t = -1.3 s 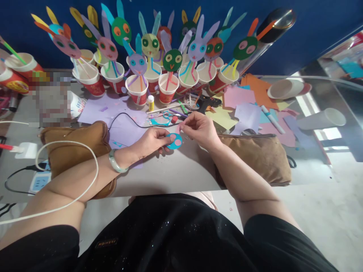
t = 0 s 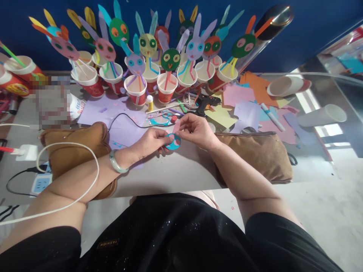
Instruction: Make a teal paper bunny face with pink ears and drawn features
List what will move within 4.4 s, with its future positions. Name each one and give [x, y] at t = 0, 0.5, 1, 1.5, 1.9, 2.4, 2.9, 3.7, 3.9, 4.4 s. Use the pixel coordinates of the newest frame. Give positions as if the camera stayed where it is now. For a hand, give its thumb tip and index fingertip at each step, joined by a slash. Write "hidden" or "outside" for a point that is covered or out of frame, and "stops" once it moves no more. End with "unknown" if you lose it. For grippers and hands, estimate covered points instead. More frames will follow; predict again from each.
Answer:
teal paper bunny face: [173, 142] [173, 143] [171, 139] [171, 141] [157, 119] [159, 125] [163, 130] [163, 130] [162, 130] [164, 136]
pink paper ear: [176, 128] [175, 127] [168, 123] [166, 126] [145, 104] [151, 110] [156, 116] [157, 116] [155, 116] [160, 122]
pink paper ear: [167, 136] [167, 136] [167, 136] [167, 136] [167, 136] [167, 136] [169, 134] [174, 130] stops
left hand: [177, 138]/[173, 144] [175, 138]/[171, 138] [174, 132]/[167, 133] [170, 134]/[167, 138] [154, 113]/[152, 117] [156, 118]/[155, 121] [164, 124]/[161, 125] [166, 125]/[165, 122] [165, 123]/[161, 123] [168, 130]/[169, 128]
right hand: [172, 134]/[179, 127] [171, 136]/[176, 128] [173, 136]/[175, 133] [174, 137]/[175, 138] [176, 125]/[177, 127] [168, 132]/[167, 130] [169, 131]/[170, 132] [172, 127]/[175, 128] [175, 127]/[177, 128] [177, 126]/[180, 125]

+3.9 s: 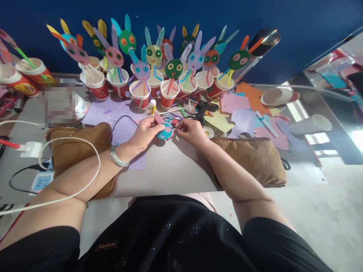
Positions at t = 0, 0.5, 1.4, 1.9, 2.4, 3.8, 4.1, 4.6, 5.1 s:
teal paper bunny face: [165, 131] [166, 138] [167, 140] [166, 140] [166, 137] [177, 132] [175, 134] [173, 138] [172, 137]
pink paper ear: [158, 119] [162, 124] [164, 127] [162, 127] [161, 124] [163, 145] [164, 137] [167, 124] [165, 124]
pink paper ear: [174, 131] [175, 130] [176, 131] [176, 130] [174, 126] [182, 148] [182, 139] [182, 125] [180, 123]
left hand: [167, 126]/[163, 125] [171, 133]/[171, 130] [173, 135]/[165, 135] [171, 136]/[165, 135] [171, 131]/[164, 131] [175, 138]/[168, 138] [177, 135]/[171, 135] [175, 133]/[168, 134] [176, 132]/[169, 133]
right hand: [176, 130]/[179, 131] [179, 129]/[181, 128] [180, 128]/[182, 128] [179, 126]/[180, 123] [170, 132]/[174, 131] [180, 143]/[175, 142] [178, 135]/[178, 135] [172, 133]/[177, 134] [173, 131]/[178, 134]

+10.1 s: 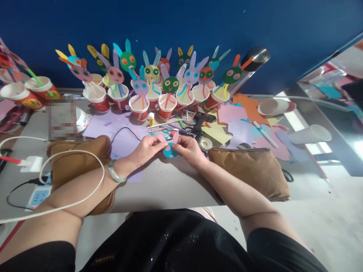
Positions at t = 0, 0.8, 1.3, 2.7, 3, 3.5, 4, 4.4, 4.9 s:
pink paper ear: [175, 138] [174, 137] [175, 137] [177, 145] [175, 145] [175, 139] stops
left hand: [171, 145]/[168, 148] [174, 147]/[168, 148] [173, 145]/[168, 147] [174, 150]/[168, 150] [175, 151]/[168, 151] [172, 148]/[169, 147] [168, 144]/[165, 147] stops
right hand: [170, 145]/[175, 147] [168, 144]/[175, 148] [168, 144]/[173, 147] [174, 139]/[176, 142] [177, 134]/[180, 142] [170, 145]/[173, 149] stops

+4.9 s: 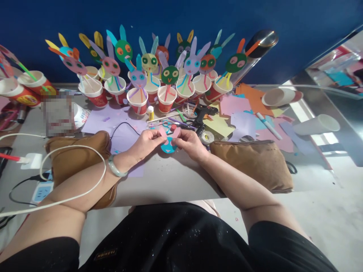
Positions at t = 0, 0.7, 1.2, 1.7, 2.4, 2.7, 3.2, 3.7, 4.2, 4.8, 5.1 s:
teal paper bunny face: [168, 145] [211, 154] [188, 179] [179, 186] [177, 183] [178, 167] [175, 158] stops
pink paper ear: [162, 132] [217, 137] [184, 168] [172, 178] [171, 176] [171, 156] [169, 148] stops
pink paper ear: [176, 133] [234, 136] [198, 172] [186, 176] [184, 174] [185, 158] [181, 147] stops
left hand: [168, 138]/[167, 141] [175, 159]/[179, 151] [173, 170]/[182, 148] [171, 164]/[177, 148] [165, 143]/[164, 139] [160, 138]/[160, 142] [167, 138]/[160, 144] [172, 155]/[169, 155] [164, 143]/[163, 140] [174, 160]/[168, 145] [173, 160]/[168, 147]
right hand: [172, 140]/[174, 142] [224, 139]/[224, 141] [192, 173]/[194, 175] [182, 181]/[183, 182] [181, 177]/[182, 179] [180, 163]/[183, 166] [179, 154]/[180, 148] [185, 166]/[183, 161] [181, 166]/[180, 160] [181, 160]/[185, 160] [177, 161]/[182, 157]

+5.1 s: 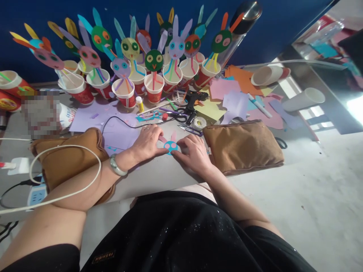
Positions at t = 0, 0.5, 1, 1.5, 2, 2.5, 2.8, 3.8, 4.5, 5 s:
teal paper bunny face: [171, 147] [172, 146] [170, 142] [168, 141] [168, 142] stops
pink paper ear: [162, 139] [164, 140] [162, 130] [160, 127] [161, 128] stops
pink paper ear: [174, 138] [179, 140] [176, 130] stops
left hand: [169, 149]/[162, 137] [172, 145]/[167, 131] [170, 143]/[167, 129] [170, 134]/[165, 139] [173, 136]/[166, 139] [173, 137]/[167, 141] [171, 137]/[166, 140] [169, 137]/[166, 135] [163, 123]/[160, 131] [173, 140]/[165, 141]
right hand: [172, 150]/[177, 146] [174, 149]/[179, 145] [169, 137]/[175, 140] stops

